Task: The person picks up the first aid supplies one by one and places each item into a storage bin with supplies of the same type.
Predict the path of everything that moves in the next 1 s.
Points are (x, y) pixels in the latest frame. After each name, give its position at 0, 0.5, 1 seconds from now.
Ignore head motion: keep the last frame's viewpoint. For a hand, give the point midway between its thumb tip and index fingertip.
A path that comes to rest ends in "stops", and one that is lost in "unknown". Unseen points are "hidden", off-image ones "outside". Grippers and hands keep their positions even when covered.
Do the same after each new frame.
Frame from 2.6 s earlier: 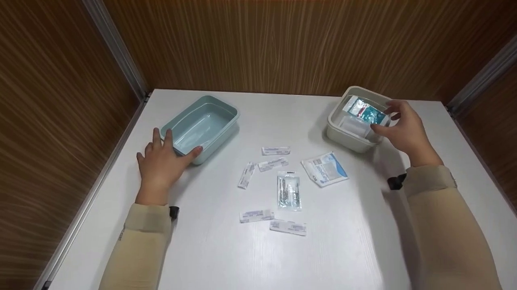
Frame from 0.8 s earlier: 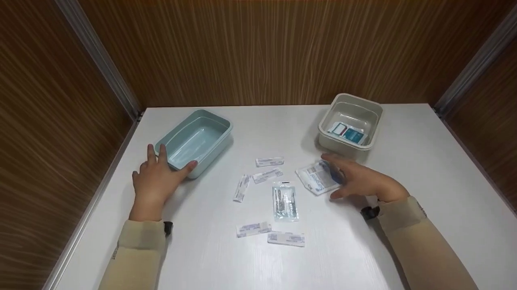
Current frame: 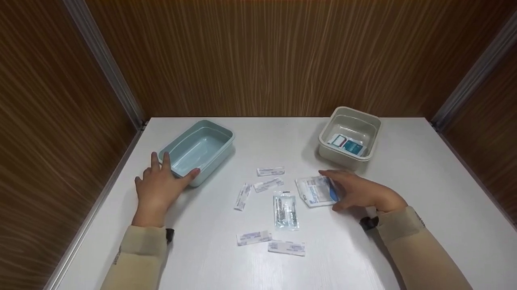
right hand: (329, 189) (329, 189) (326, 179)

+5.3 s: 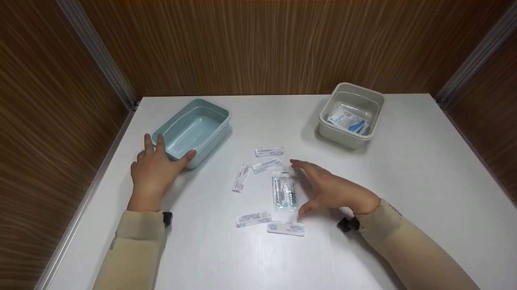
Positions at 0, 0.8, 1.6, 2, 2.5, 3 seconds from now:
clear silvery packet: (284, 191) (283, 190) (289, 184) (299, 168) (323, 139) (342, 111)
right hand: (299, 186) (297, 194) (300, 182) (311, 167) (335, 140) (356, 110)

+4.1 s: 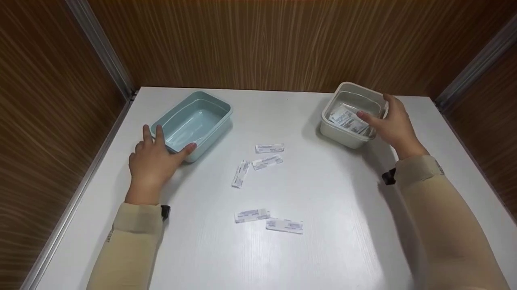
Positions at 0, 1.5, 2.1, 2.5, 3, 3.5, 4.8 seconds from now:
beige plastic bin: (353, 115) (353, 115) (358, 122) (361, 128) (369, 137) hidden (374, 141)
wrapped adhesive bandage: (252, 215) (252, 215) (252, 215) (252, 215) (252, 215) (251, 216) (234, 177)
left hand: (181, 134) (224, 169) (236, 178) (245, 195) (247, 208) (245, 213) (226, 182)
right hand: (375, 101) (367, 121) (374, 128) (379, 135) (389, 144) unknown

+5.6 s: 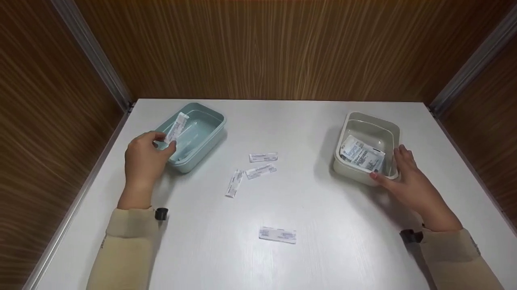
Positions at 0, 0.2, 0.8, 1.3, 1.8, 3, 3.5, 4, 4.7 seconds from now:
wrapped adhesive bandage: (176, 129) (174, 130) (186, 151) stops
wrapped adhesive bandage: (235, 183) (235, 183) (235, 183) (235, 183) (235, 183) (236, 180) (236, 171) (222, 158) (186, 126)
left hand: (176, 137) (172, 139) (184, 135) (243, 173) (240, 181) (243, 177) (244, 169) (231, 156) (193, 122)

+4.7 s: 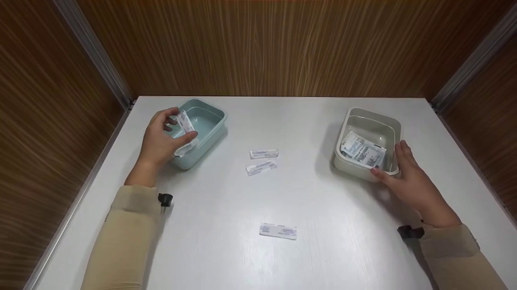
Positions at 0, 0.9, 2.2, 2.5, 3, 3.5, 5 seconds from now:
wrapped adhesive bandage: (186, 122) (179, 150) stops
left hand: (193, 119) (180, 111) (263, 188) (271, 206) (276, 220) (275, 224) (271, 221)

